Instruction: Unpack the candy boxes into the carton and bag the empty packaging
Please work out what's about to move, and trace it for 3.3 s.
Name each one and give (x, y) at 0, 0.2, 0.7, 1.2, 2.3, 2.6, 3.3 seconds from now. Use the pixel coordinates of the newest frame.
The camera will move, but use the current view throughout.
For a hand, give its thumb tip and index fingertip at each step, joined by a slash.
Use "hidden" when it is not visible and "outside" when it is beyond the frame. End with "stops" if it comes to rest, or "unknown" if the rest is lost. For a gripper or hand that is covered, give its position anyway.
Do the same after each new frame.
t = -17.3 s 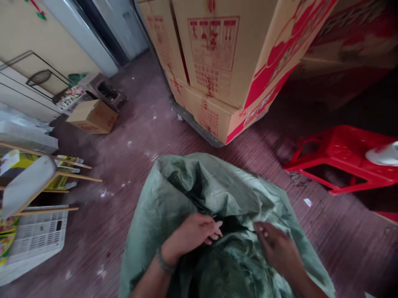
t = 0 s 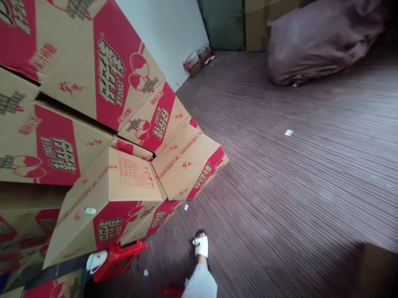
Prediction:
taped cardboard candy box: (188, 161) (188, 161) (186, 157) (202, 165) (244, 233) (265, 266) (234, 242)

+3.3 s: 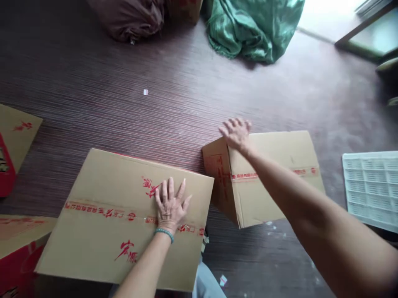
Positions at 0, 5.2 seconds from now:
taped cardboard candy box: (127, 219) (131, 244)
left hand: (191, 197)/(188, 181) (55, 245)/(72, 236)
right hand: (222, 135)/(223, 132) (191, 251)/(202, 239)

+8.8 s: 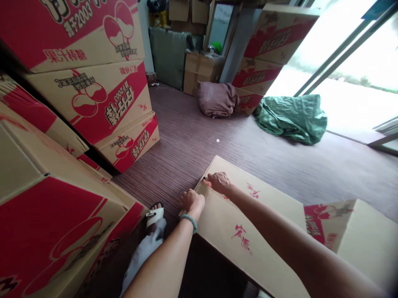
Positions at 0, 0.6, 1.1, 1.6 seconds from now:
taped cardboard candy box: (249, 228) (251, 224) (252, 222) (248, 218)
small pale box cutter: (206, 180) (228, 196) (247, 211) (304, 247)
right hand: (211, 179)/(210, 180) (238, 199)/(235, 199) (258, 214)/(255, 215) (314, 250)/(310, 251)

